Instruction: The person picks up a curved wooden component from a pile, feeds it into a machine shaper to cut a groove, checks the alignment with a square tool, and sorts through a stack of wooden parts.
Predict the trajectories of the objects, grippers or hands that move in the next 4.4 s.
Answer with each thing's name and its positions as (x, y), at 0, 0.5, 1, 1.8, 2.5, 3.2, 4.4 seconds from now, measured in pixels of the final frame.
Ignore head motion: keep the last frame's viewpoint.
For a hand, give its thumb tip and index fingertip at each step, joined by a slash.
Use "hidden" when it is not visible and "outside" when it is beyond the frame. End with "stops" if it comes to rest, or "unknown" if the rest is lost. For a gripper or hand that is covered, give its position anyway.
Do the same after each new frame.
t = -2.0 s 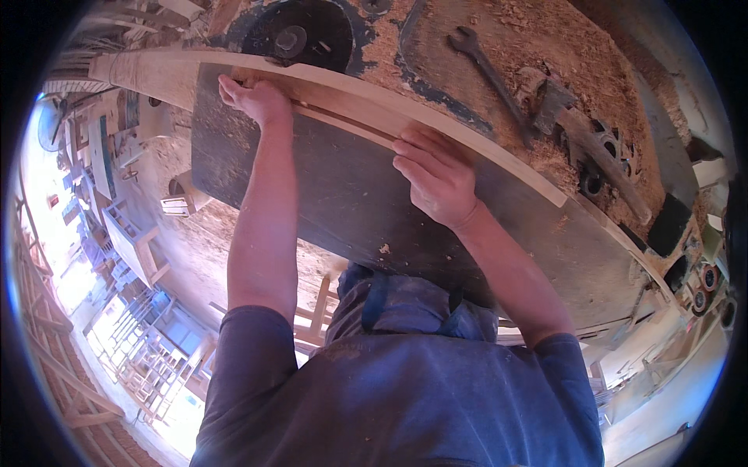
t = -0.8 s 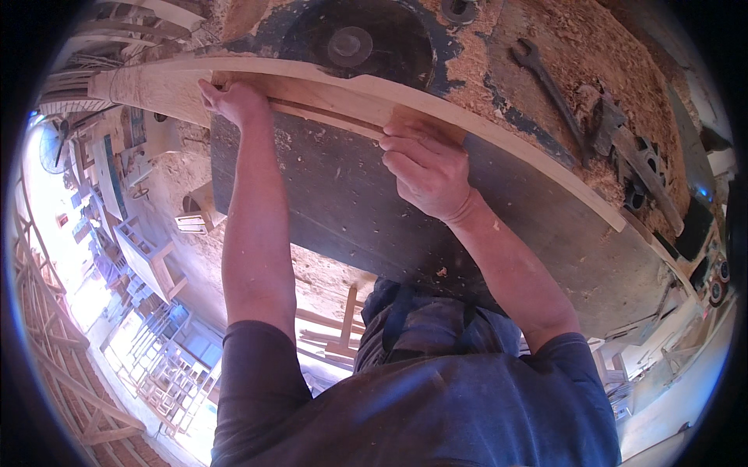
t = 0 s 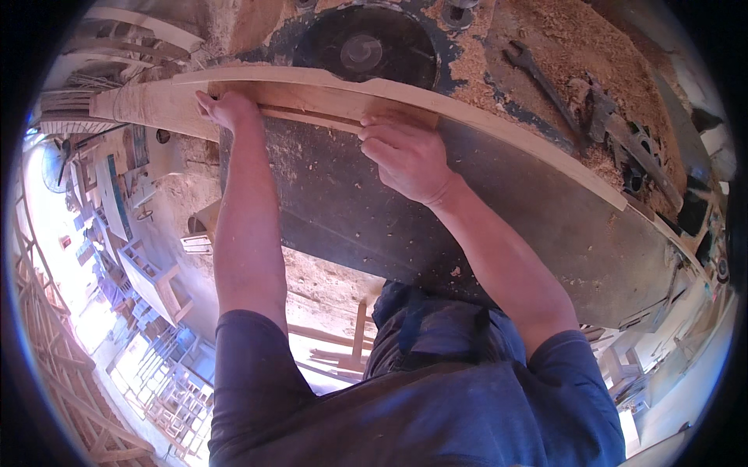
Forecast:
curved wooden rail with long grooves: (313, 103) (314, 101) (305, 132) (298, 147) (336, 108) (306, 103) (474, 309)
metal try square: hidden hidden (647, 317) (647, 317) (647, 317) (647, 317) (662, 321)
left hand: (226, 97)/(200, 92) (226, 92)/(201, 90) (257, 96)/(205, 111) (257, 112)/(222, 128) (276, 87)/(241, 109) (252, 91)/(232, 94) (459, 428)/(442, 224)
right hand: (376, 150)/(374, 150) (378, 152)/(375, 150) (347, 209)/(343, 204) (374, 237)/(356, 219) (403, 154)/(392, 147) (351, 159)/(346, 149) (632, 304)/(635, 304)

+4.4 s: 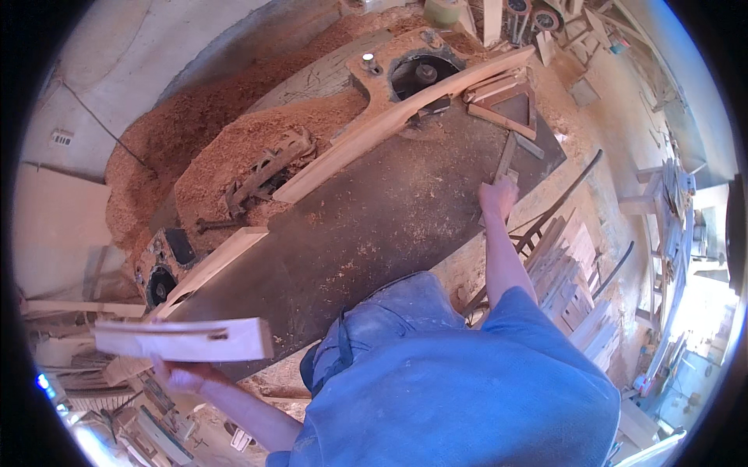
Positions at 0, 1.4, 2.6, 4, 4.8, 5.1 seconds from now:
curved wooden rail with long grooves: (181, 340) (170, 213) (205, 215) (224, 233) (218, 248) (199, 292)
metal try square: (507, 158) (454, 138) (382, 108) (322, 124) (304, 124) (402, 130)
left hand: (155, 359)/(152, 324) (234, 236)/(194, 187) (272, 242)/(212, 204) (283, 235)/(220, 207) (277, 241)/(214, 215) (252, 269)/(196, 251)
right hand: (492, 188)/(501, 182) (461, 119)/(476, 121) (390, 101)/(384, 96) (325, 110)/(326, 112) (313, 107)/(313, 107) (408, 118)/(406, 114)

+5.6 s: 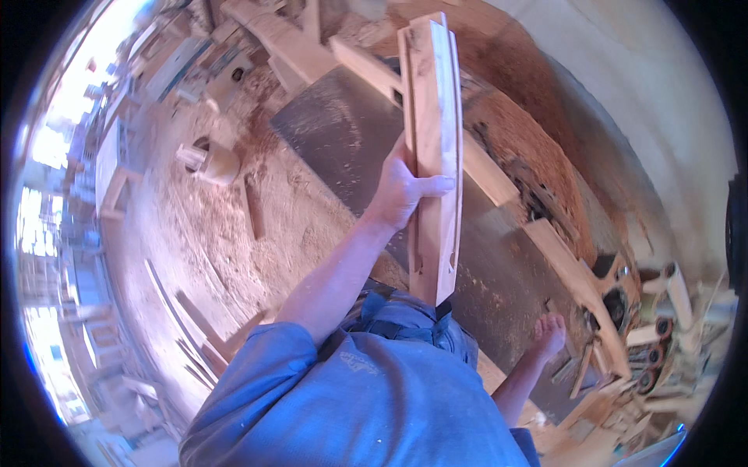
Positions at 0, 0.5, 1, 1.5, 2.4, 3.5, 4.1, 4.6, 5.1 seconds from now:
curved wooden rail with long grooves: (432, 158) (257, 170) (212, 189) (210, 137) (201, 133) stops
metal try square: (563, 339) hidden hidden hidden hidden (550, 357) stops
left hand: (453, 184)/(437, 130) (275, 163)/(258, 161) (220, 199)/(223, 198) (216, 229)/(219, 239) (222, 224)/(223, 231) (360, 314)/(372, 320) (356, 393)/(365, 399) (368, 455)/(373, 462) outside
right hand: (550, 317)/(553, 312) (309, 237)/(314, 195) (232, 204)/(236, 198) (222, 142)/(226, 132) (239, 167)/(238, 166) (314, 427)/(309, 436) (341, 461)/outside (341, 460)/outside (356, 461)/outside

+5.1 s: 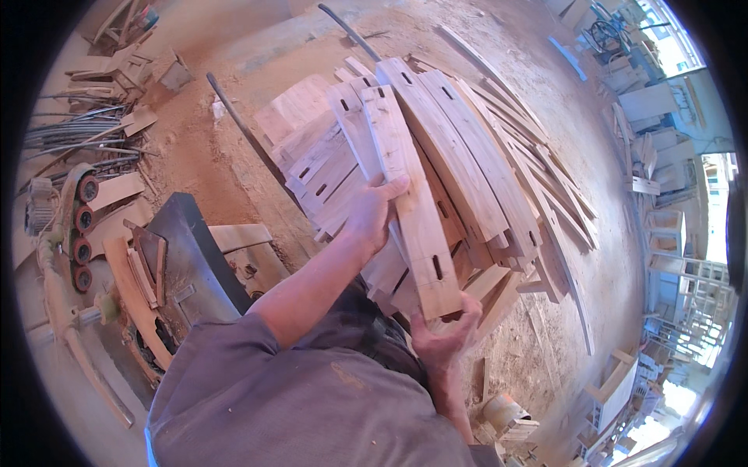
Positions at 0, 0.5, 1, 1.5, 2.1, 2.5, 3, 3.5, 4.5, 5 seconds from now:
curved knotty wooden rail with mortises: (410, 198) (307, 223) (209, 281) (189, 264) (161, 275) stops
curved wooden rail with mortises: (360, 142) (360, 142) (360, 142) (360, 142) (380, 162) (354, 183) (272, 215) (184, 263) (179, 269) (179, 269)
curved wooden rail with mortises: (448, 144) (448, 144) (448, 144) (448, 144) (448, 144) (448, 144) (448, 144) (417, 150) (385, 184) (380, 193)
left hand: (403, 179)/(406, 171) (325, 218)/(315, 182) (228, 262)/(197, 249) (198, 261)/(172, 255) (223, 230)/(201, 216) (377, 205)/(346, 180) (270, 231)/(253, 203) (191, 283)/(170, 268) (265, 259)/(246, 232) (334, 262)/(325, 228)
right hand: (420, 308)/(459, 291) (368, 340)/(381, 302) (364, 335)/(362, 308) (341, 310)/(343, 284) (404, 250)/(438, 230) (364, 278)/(390, 265) (348, 291)/(356, 265) (442, 248)/(471, 235) (404, 273)/(412, 264) (403, 278)/(427, 265)

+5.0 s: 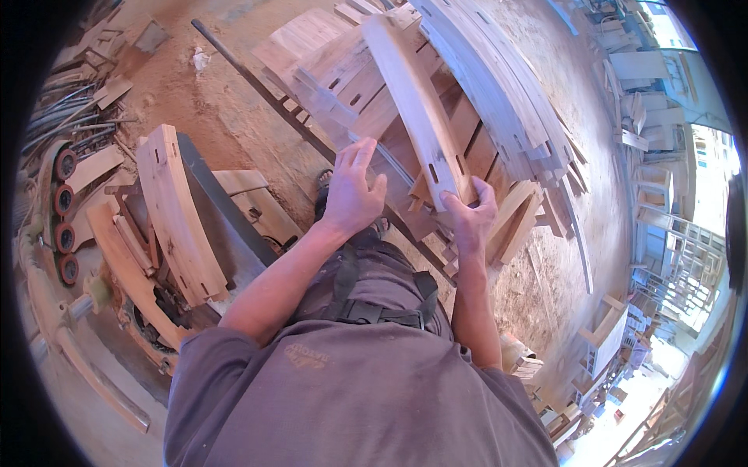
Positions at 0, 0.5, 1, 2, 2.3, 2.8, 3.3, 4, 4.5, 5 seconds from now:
curved wooden rail with mortises: (418, 111) (401, 120) (394, 140) (393, 140) (413, 136) (425, 134) (431, 126) (433, 82) stops
left hand: (380, 177)/(371, 140) (404, 175)/(398, 157) (383, 143)/(400, 139) (361, 140)/(396, 137) (381, 146)/(403, 146) (405, 152)/(417, 152) (417, 161)/(424, 151) (398, 155)/(391, 148) (398, 157)/(391, 150) (437, 149)/(433, 138)
right hand: (451, 193)/(470, 182) (442, 217)/(452, 194) (430, 231)/(444, 210) (415, 236)/(457, 199) (453, 215)/(447, 196) (469, 208)/(442, 199) (476, 206)/(445, 199) (514, 217)/(518, 205) (510, 150)/(539, 125) (502, 174)/(528, 153)

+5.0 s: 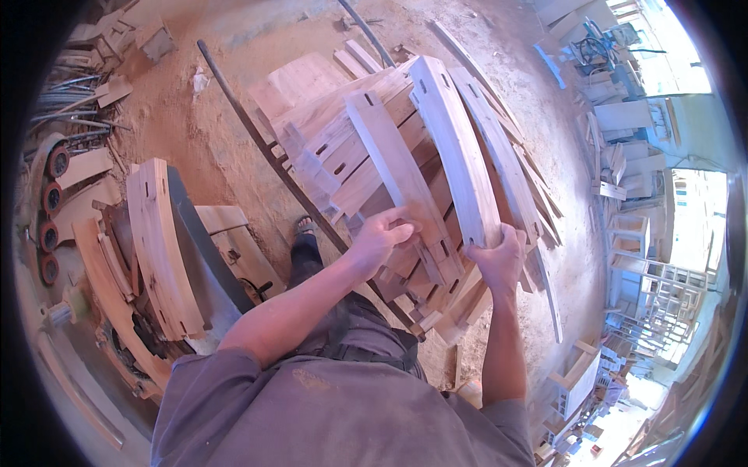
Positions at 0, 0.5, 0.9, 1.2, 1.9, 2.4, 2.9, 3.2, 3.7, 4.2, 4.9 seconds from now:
curved wooden rail with mortises: (458, 152) (453, 184) (448, 198) (431, 214) (389, 216) (380, 237) (401, 251) (399, 272) (394, 212) stops
curved wooden rail with mortises: (503, 149) (503, 149) (503, 149) (503, 149) (503, 149) (503, 149) (503, 149) (503, 149) (503, 149) (500, 145) (470, 170)
left hand: (411, 226)/(409, 210) (436, 218)/(439, 201) (432, 212)/(433, 198) (406, 204)/(422, 205) (365, 201)/(398, 211) (323, 242)/(369, 262) (352, 284)/(366, 251) (327, 249)/(354, 228) (346, 187)/(372, 163) (351, 225)/(361, 198) (407, 196)/(431, 162)
right hand: (472, 248)/(500, 226) (450, 276)/(451, 259) (434, 277)/(446, 262) (398, 302)/(445, 272) (371, 326)/(392, 284) (381, 276)/(384, 236) (400, 256)/(406, 225) (432, 318)/(437, 285) (488, 315)/(504, 303) (517, 224)/(536, 217) (476, 267)/(519, 253)

